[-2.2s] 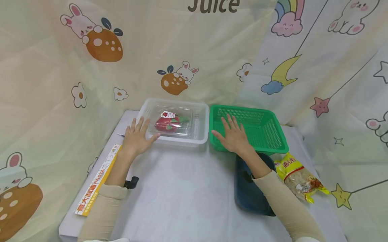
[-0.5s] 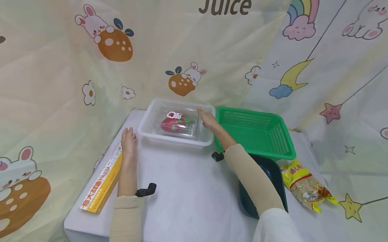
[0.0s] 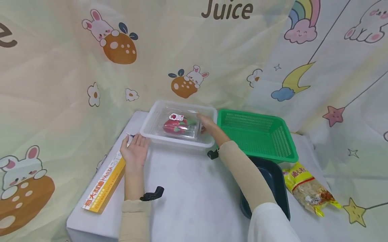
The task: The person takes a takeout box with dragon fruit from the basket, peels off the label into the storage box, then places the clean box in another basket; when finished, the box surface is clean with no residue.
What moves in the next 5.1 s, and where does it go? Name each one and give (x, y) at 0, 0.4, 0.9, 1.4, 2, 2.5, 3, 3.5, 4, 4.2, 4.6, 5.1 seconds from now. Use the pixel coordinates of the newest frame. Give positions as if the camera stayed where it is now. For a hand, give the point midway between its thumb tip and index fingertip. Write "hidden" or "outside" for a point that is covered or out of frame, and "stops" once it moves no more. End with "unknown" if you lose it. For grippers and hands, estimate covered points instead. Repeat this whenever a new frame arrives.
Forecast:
clear takeout box with dragon fruit: (182, 124) (181, 125) (180, 122) (181, 119) (183, 120) (186, 125) (189, 138) (190, 152) (191, 166) (193, 168) (194, 170) (196, 171)
white and red fruit label: (176, 117) (175, 118) (176, 112) (177, 110) (179, 110) (182, 114) (185, 126) (187, 144) (188, 157) (189, 160) (190, 164) (192, 165)
right hand: (200, 116) (197, 119) (197, 118) (201, 115) (204, 115) (208, 123) (211, 133) (215, 150) (217, 162) (217, 164) (216, 167) (218, 171)

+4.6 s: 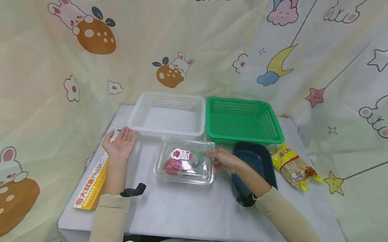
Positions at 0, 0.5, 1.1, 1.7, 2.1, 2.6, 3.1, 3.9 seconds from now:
left hand: (119, 128) (119, 128) (124, 135) (147, 143) (156, 147) (160, 151) stops
right hand: (206, 156) (209, 159) (211, 144) (192, 137) (184, 140) (180, 144) (177, 146) (176, 150)

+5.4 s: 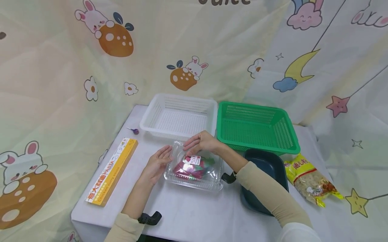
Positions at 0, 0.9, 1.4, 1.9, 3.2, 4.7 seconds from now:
white and red fruit label: (192, 160) (193, 160) (194, 158) (194, 141) (230, 142) (254, 170)
right hand: (187, 150) (189, 150) (191, 147) (197, 131) (241, 135) (264, 161)

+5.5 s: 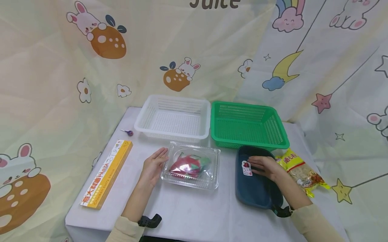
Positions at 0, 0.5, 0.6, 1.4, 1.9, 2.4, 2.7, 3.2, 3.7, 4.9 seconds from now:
clear takeout box with dragon fruit: (191, 165) (190, 165) (191, 165) (190, 165) (191, 165) (190, 165) (191, 165) (195, 164) (208, 152) (238, 118)
left hand: (166, 153) (167, 153) (167, 153) (166, 153) (166, 154) (166, 154) (166, 154) (164, 152) (173, 138) (207, 103)
right hand: (251, 159) (250, 158) (251, 158) (242, 150) (228, 157) (219, 163) (219, 160) (228, 159) (245, 149) (268, 114)

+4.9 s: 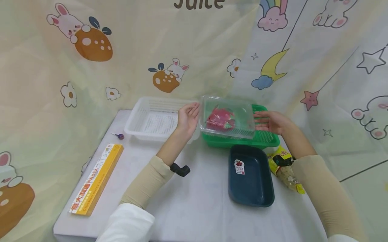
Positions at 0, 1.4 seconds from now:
clear takeout box with dragon fruit: (227, 118) (236, 122)
left hand: (196, 103) (218, 106)

